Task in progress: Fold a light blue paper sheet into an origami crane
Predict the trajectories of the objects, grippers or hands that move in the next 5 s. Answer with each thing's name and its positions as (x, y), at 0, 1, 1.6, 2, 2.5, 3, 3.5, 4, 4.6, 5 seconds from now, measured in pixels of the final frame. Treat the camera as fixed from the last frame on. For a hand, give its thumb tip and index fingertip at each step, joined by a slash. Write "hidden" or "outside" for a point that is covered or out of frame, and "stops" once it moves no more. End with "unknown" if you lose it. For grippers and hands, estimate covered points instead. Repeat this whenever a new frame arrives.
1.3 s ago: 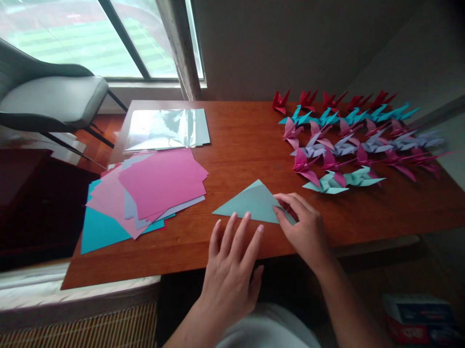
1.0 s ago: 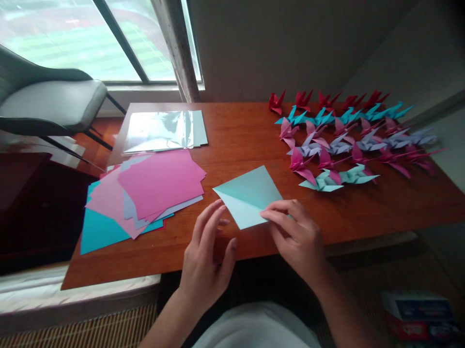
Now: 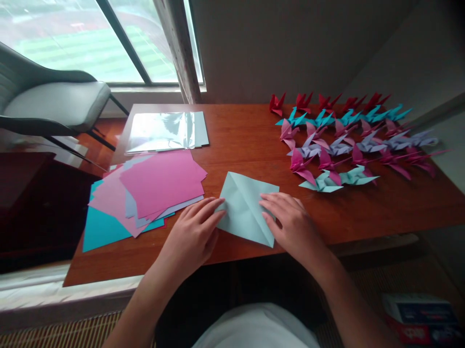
light blue paper sheet: (246, 208) (247, 207) (243, 200) (244, 201) (239, 199) (236, 197) (238, 195) (242, 203) (249, 213) (251, 212)
left hand: (212, 227)/(228, 214) (237, 234)/(247, 217) (227, 220)/(233, 221) (233, 222)/(239, 199) (266, 236)/(260, 204) (269, 230)/(257, 197) (269, 229)/(257, 196) (277, 244)/(261, 207) (282, 254)/(268, 215) (281, 254)/(269, 217)
right hand: (265, 214)/(256, 205) (259, 226)/(252, 209) (269, 218)/(261, 210) (263, 202)/(256, 195) (258, 191)/(253, 186) (253, 183)/(242, 172) (253, 180)/(249, 172) (253, 178)/(247, 174) (255, 183)/(246, 188) (259, 185)/(248, 188)

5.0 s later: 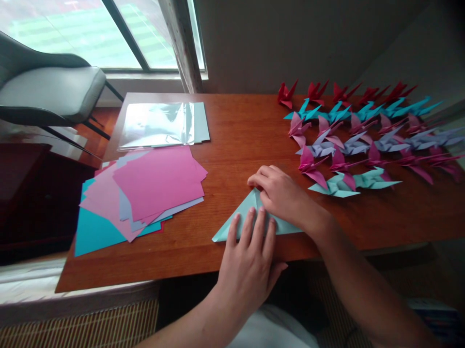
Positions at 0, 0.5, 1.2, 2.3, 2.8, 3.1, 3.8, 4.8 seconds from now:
light blue paper sheet: (255, 217) (257, 217) (257, 217) (255, 225) stops
left hand: (287, 263)/(274, 222) (286, 262)/(276, 223) (285, 261)/(276, 222) (252, 211)/(248, 220) (251, 209)/(249, 216) stops
right hand: (264, 187)/(251, 190) (264, 188)/(255, 192) (267, 192)/(254, 191) (256, 205)/(257, 207) stops

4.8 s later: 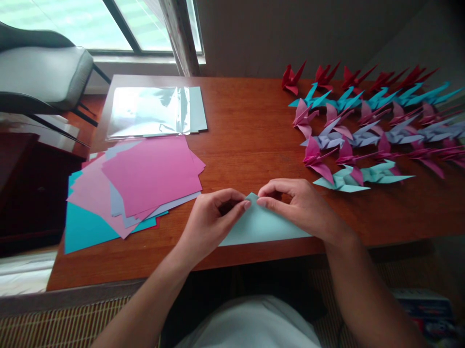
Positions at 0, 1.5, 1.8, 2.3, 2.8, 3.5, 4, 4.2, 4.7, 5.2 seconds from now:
light blue paper sheet: (256, 223) (246, 196) (245, 195) (254, 197) (255, 211) (256, 211) (256, 210) (256, 210) (254, 208) (250, 197)
left hand: (253, 206)/(250, 212) (268, 226)/(261, 195) (268, 226)/(260, 196) (265, 215)/(257, 187) (251, 192)/(246, 200) (251, 191)/(246, 199) (251, 192)/(247, 198) (252, 192)/(248, 198) (248, 191)/(245, 197) (266, 223)/(267, 199)
right hand: (257, 200)/(259, 204) (254, 178)/(253, 182) (255, 178)/(254, 180) (256, 179)/(255, 182) (257, 190)/(260, 192) (258, 190)/(258, 191) (256, 189)/(258, 190) (256, 189)/(259, 190) (256, 186)/(257, 187) (257, 181)/(256, 183)

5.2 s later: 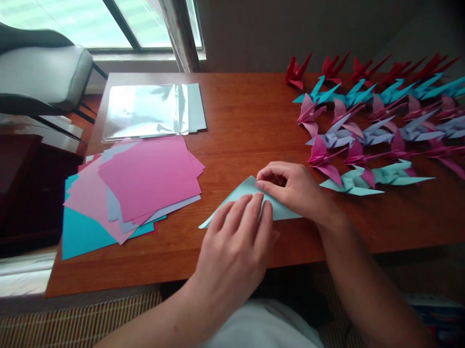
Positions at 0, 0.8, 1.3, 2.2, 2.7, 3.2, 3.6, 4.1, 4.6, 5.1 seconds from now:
left hand: (269, 230)/(270, 204) (270, 233)/(262, 201) (268, 233)/(261, 201) (269, 233)/(263, 201) (269, 231)/(262, 200) (274, 239)/(261, 200) (280, 256)/(260, 213) (289, 281)/(266, 215) (284, 283)/(277, 220) (285, 274)/(267, 216)
right hand: (259, 184)/(258, 186) (257, 183)/(256, 186) (258, 183)/(257, 186) (250, 175)/(251, 182) (252, 177)/(254, 179) (250, 182)/(252, 184) (250, 182)/(253, 184) (251, 182)/(253, 184) (251, 182)/(253, 184) (276, 208)/(269, 198)

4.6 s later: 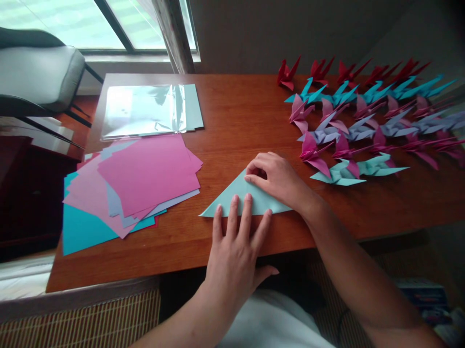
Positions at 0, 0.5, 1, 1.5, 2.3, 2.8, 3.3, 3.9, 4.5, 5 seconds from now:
light blue paper sheet: (245, 197) (245, 196) (245, 195) (245, 196) (244, 197) (244, 198) (244, 197) (246, 198) (249, 197) (253, 212)
left hand: (280, 270)/(272, 211) (280, 261)/(263, 207) (277, 256)/(258, 206) (275, 258)/(270, 210) (243, 266)/(226, 217) (225, 262)/(201, 216) (283, 262)/(263, 212) (226, 255)/(204, 217) (244, 262)/(239, 224) (224, 235)/(222, 200)
right hand: (247, 177)/(249, 178) (270, 199)/(264, 190) (291, 207)/(285, 186) (269, 207)/(255, 198) (273, 203)/(258, 193) (272, 203)/(260, 192) (265, 205)/(260, 193) (268, 203)/(262, 190) (270, 201)/(266, 191) (268, 241)/(255, 239)

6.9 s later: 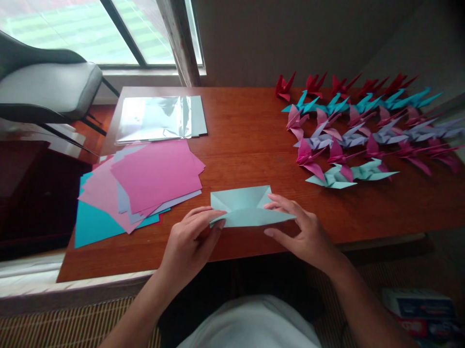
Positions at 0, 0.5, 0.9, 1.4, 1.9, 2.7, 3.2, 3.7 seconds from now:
light blue paper sheet: (246, 209) (246, 210) (246, 205) (247, 201) (244, 210) (251, 226) (251, 211) (254, 214)
left hand: (220, 225)/(227, 217) (218, 220)/(217, 197) (264, 259)/(270, 226) (220, 248)/(232, 228) (201, 229)/(208, 210) (222, 218)/(221, 197) (229, 208)/(230, 218) (234, 213)/(237, 213)
right hand: (266, 232)/(268, 197) (273, 217)/(274, 189) (272, 213)/(276, 182) (275, 224)/(270, 224) (276, 212)/(273, 203) (277, 218)/(271, 198) (270, 211)/(261, 210) (276, 207)/(267, 202)

